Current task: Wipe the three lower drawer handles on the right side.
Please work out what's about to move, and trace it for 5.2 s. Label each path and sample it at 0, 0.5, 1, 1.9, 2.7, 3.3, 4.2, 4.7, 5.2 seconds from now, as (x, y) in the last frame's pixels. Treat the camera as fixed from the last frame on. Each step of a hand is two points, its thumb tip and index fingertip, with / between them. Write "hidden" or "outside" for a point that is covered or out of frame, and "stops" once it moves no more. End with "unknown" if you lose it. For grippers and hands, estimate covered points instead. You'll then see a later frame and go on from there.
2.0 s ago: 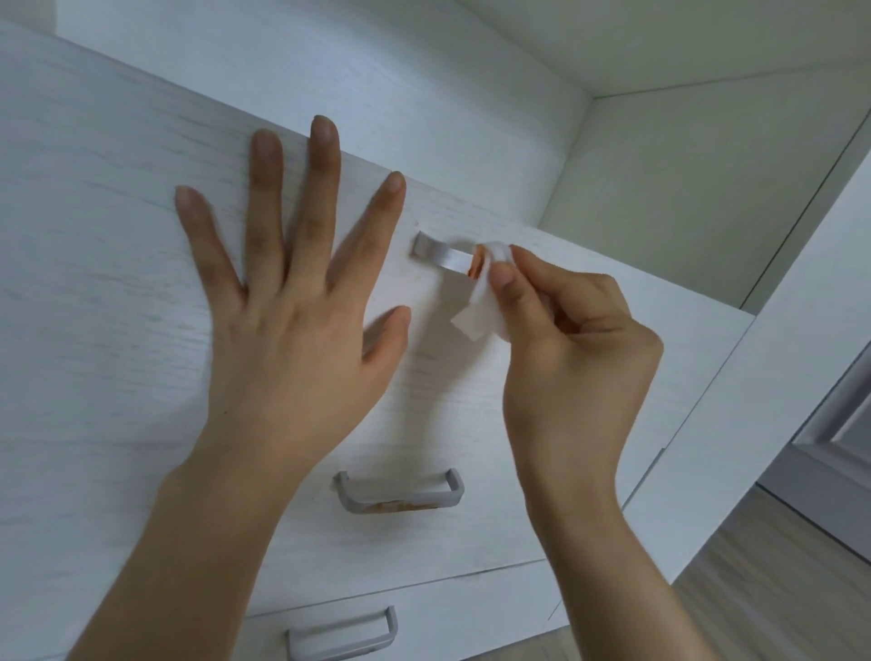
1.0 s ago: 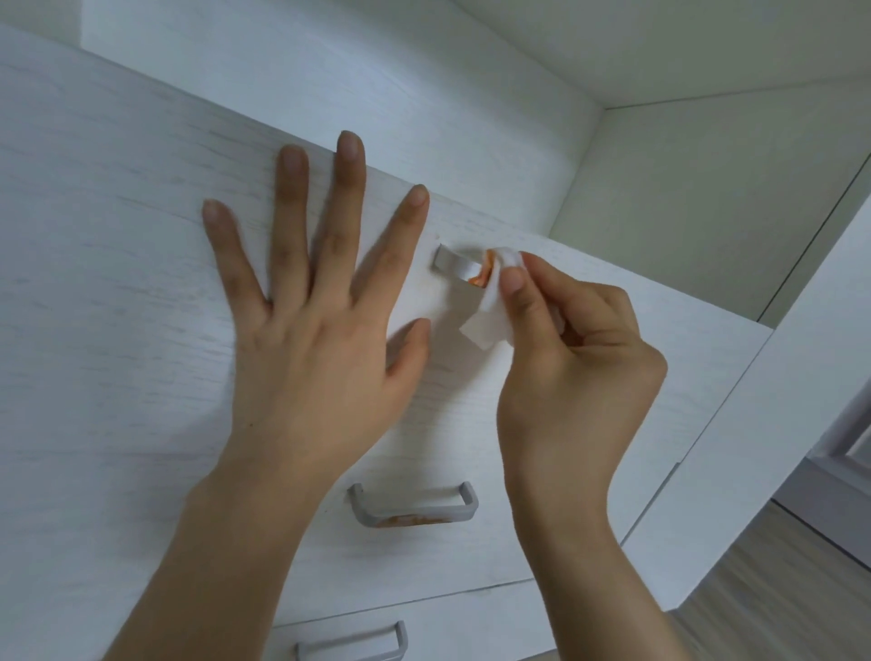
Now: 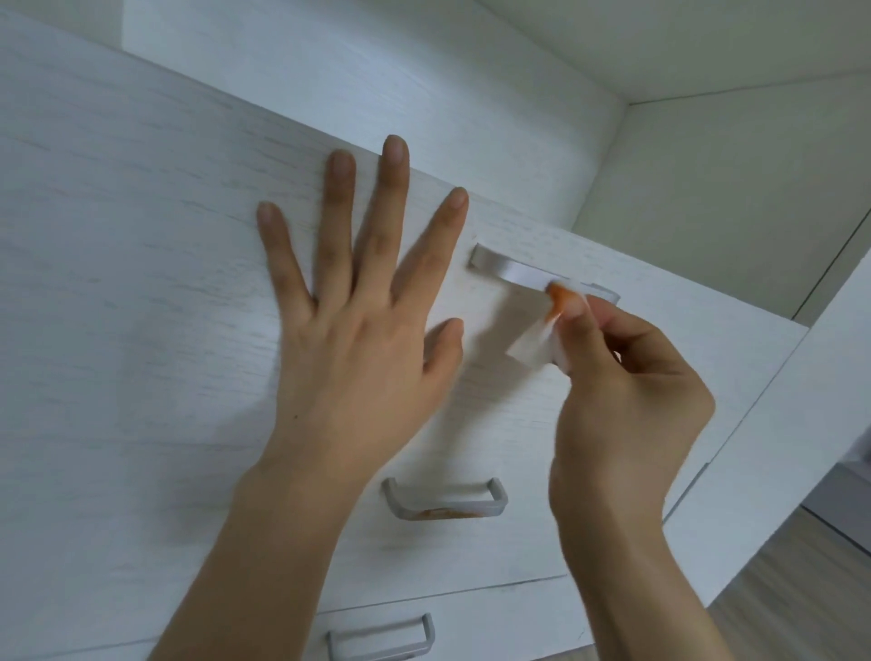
white wet wipe with orange stains: (547, 324) (575, 316) (572, 447) (505, 516) (507, 521) (502, 524) (507, 508) (499, 522) (510, 527)
left hand: (451, 308)/(447, 180) (448, 309)/(445, 182) (403, 397)/(390, 305) (389, 502)/(346, 426) (390, 508)/(359, 436) stops
right hand: (574, 285)/(573, 295) (604, 286)/(601, 293) (586, 425)/(587, 416) (515, 497)/(506, 485) (495, 506)/(505, 486) (508, 503)/(519, 482) (525, 489)/(513, 472) (507, 505)/(513, 494) (501, 513)/(518, 494)

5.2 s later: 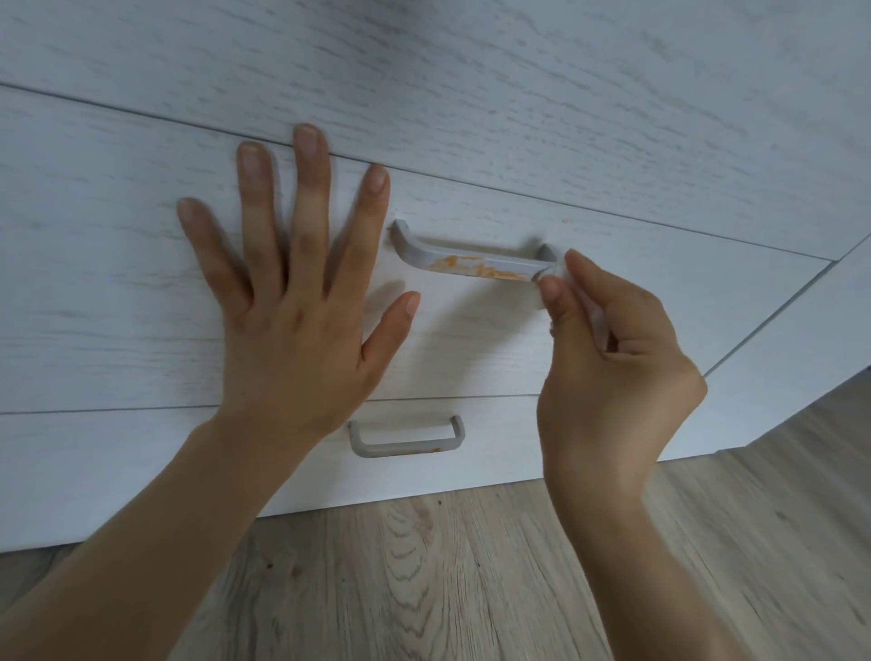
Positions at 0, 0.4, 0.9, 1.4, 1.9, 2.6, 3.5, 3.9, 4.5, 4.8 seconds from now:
white wet wipe with orange stains: (570, 286) (569, 289) (555, 262) (530, 262) (533, 271) (501, 265) (469, 258) (476, 264) (435, 268) (444, 265)
left hand: (406, 271)/(352, 155) (407, 270)/(354, 157) (409, 272)/(356, 158) (406, 270)/(354, 156) (409, 271)/(357, 154) (390, 278)/(357, 169) (393, 276)/(353, 169) (390, 276)/(357, 169) stops
right hand: (557, 272)/(587, 237) (589, 267)/(611, 249) (559, 280)/(572, 238) (531, 269)/(537, 245) (521, 267)/(532, 249) (502, 264)/(527, 235) (476, 268)/(488, 237) (482, 270)/(504, 230) (447, 276)/(476, 232) (462, 275)/(484, 235)

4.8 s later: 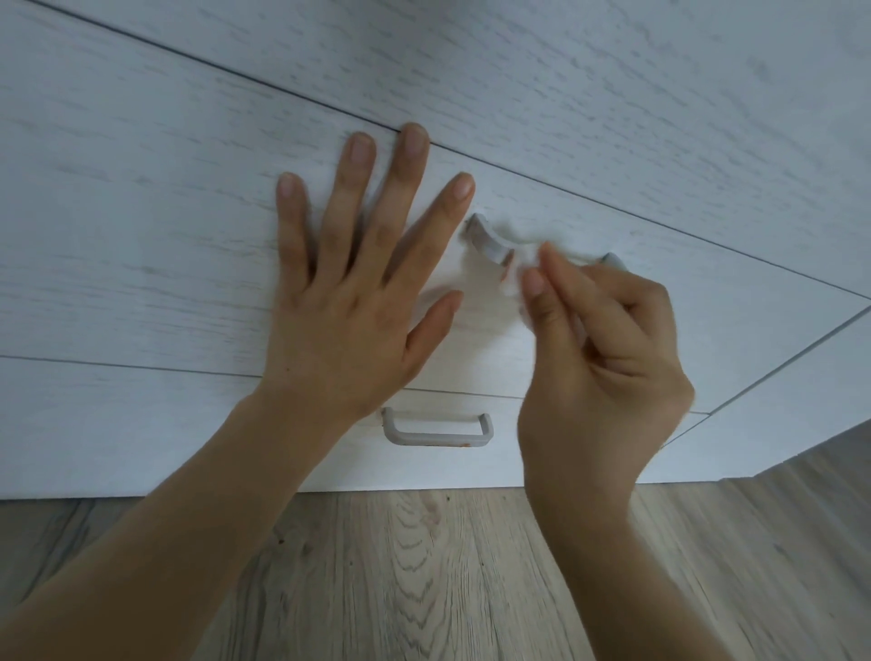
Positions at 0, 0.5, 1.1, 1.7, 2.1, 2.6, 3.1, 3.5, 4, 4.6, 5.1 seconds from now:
white wet wipe with orange stains: (520, 264) (504, 257) (508, 262) (478, 331) (515, 449) (485, 441) (477, 476) (478, 444) (475, 450) (452, 454) (439, 457)
left hand: (450, 271)/(445, 166) (440, 276)/(440, 176) (435, 278)/(438, 176) (416, 305)/(419, 204) (353, 427)/(346, 348) (374, 420)/(355, 347) (372, 414)/(349, 340) stops
right hand: (538, 275)/(566, 239) (512, 269)/(549, 233) (516, 272)/(524, 267) (484, 337)/(487, 321) (528, 439)/(529, 424) (491, 431)/(495, 421) (487, 454)/(483, 449) (484, 439)/(478, 430) (466, 442)/(475, 442) (450, 447)/(461, 447) (446, 444)/(449, 444)

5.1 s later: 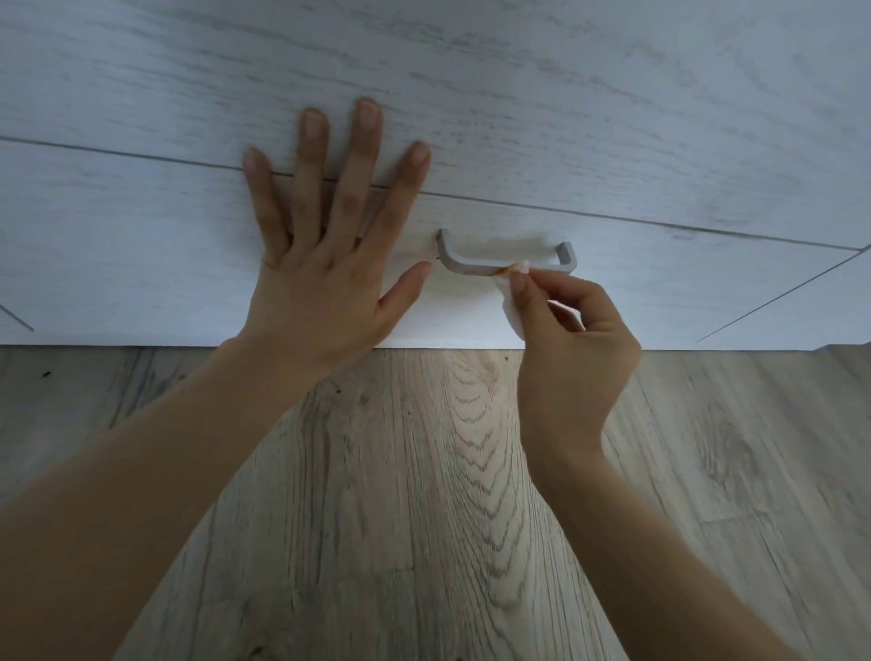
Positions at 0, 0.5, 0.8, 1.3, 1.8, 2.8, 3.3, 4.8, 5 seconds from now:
white wet wipe with orange stains: (509, 289) (507, 294) (534, 304) (494, 296) (486, 293) (491, 282) (437, 280) hidden hidden
left hand: (423, 243)/(394, 133) (428, 238)/(392, 134) (415, 246)/(392, 137) (419, 244)/(393, 139) (413, 248)/(390, 138) (410, 247)/(391, 139) (375, 250)/(382, 155) unknown
right hand: (518, 273)/(521, 274) (516, 273)/(518, 273) (543, 282)/(551, 275) (498, 275)/(506, 279) (497, 274)/(507, 280) (499, 255)/(509, 234) (445, 260)/(454, 247) unknown

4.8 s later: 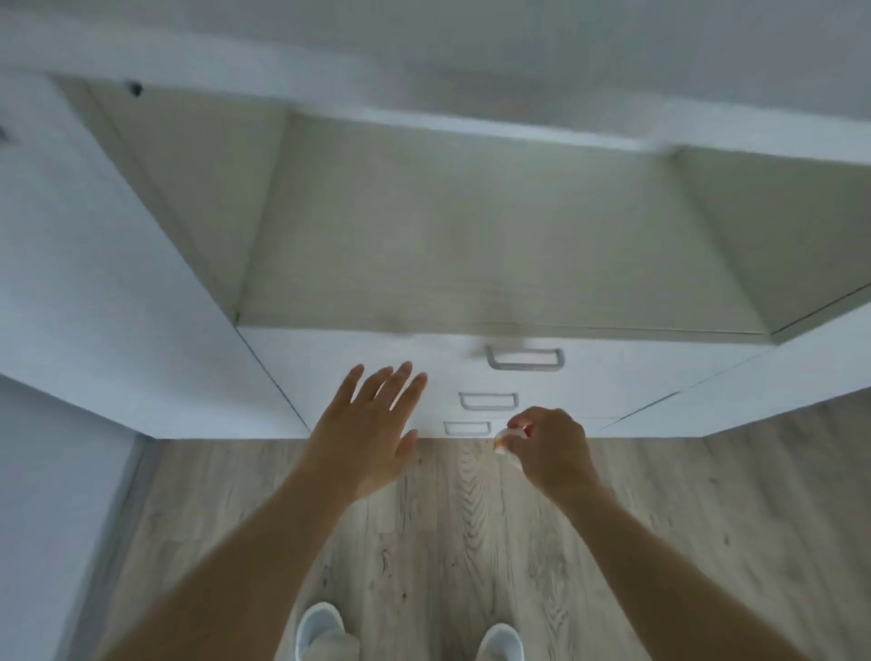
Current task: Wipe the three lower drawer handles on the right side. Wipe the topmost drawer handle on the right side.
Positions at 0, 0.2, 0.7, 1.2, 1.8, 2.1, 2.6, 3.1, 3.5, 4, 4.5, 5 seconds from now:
white wet wipe with orange stains: (506, 442) (521, 362) (192, 205) outside outside outside outside outside outside outside outside outside
left hand: (419, 421)/(423, 360) (391, 350)/(408, 267) outside outside outside outside outside outside outside outside outside outside
right hand: (501, 436)/(505, 427) (515, 358)/(514, 348) (153, 184)/(192, 152) outside outside outside outside outside outside outside outside outside

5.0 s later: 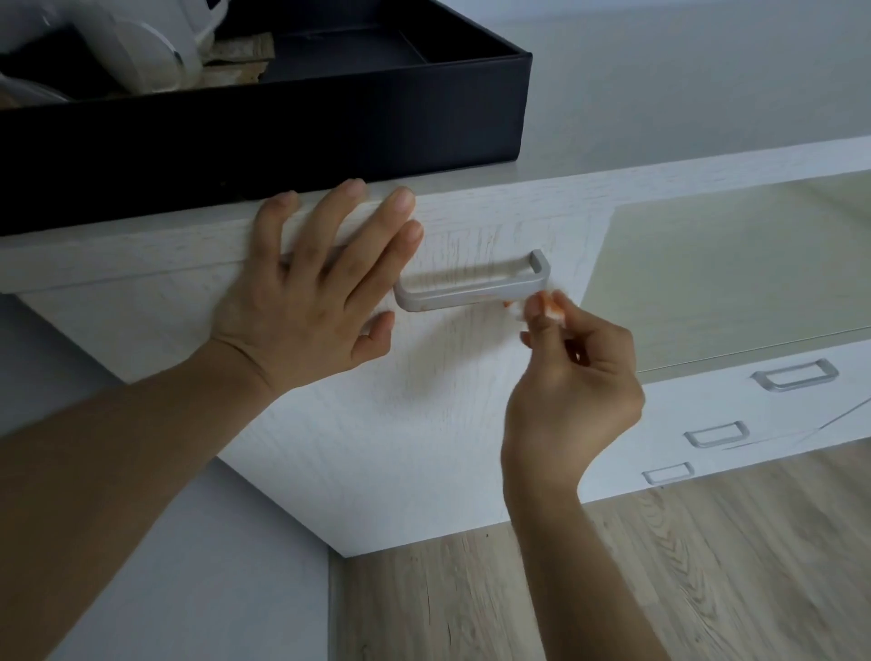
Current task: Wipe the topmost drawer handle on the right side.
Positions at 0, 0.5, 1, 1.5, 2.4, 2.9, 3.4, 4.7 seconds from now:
white wet wipe with orange stains: (539, 308) (520, 298) (526, 299) (474, 305) (483, 319) (456, 315) (434, 315) (569, 289)
left hand: (392, 293)/(400, 201) (395, 297)/(404, 204) (397, 300)/(406, 208) (397, 302)/(406, 213) (360, 288)/(378, 210) (340, 310)/(358, 222) (342, 312)/(361, 225) (340, 310)/(350, 225)
right hand: (538, 293)/(539, 300) (509, 295)/(515, 289) (529, 300)/(535, 287) (475, 301)/(480, 276) (487, 310)/(497, 302) (452, 310)/(459, 302) (440, 305)/(442, 305) (572, 280)/(573, 270)

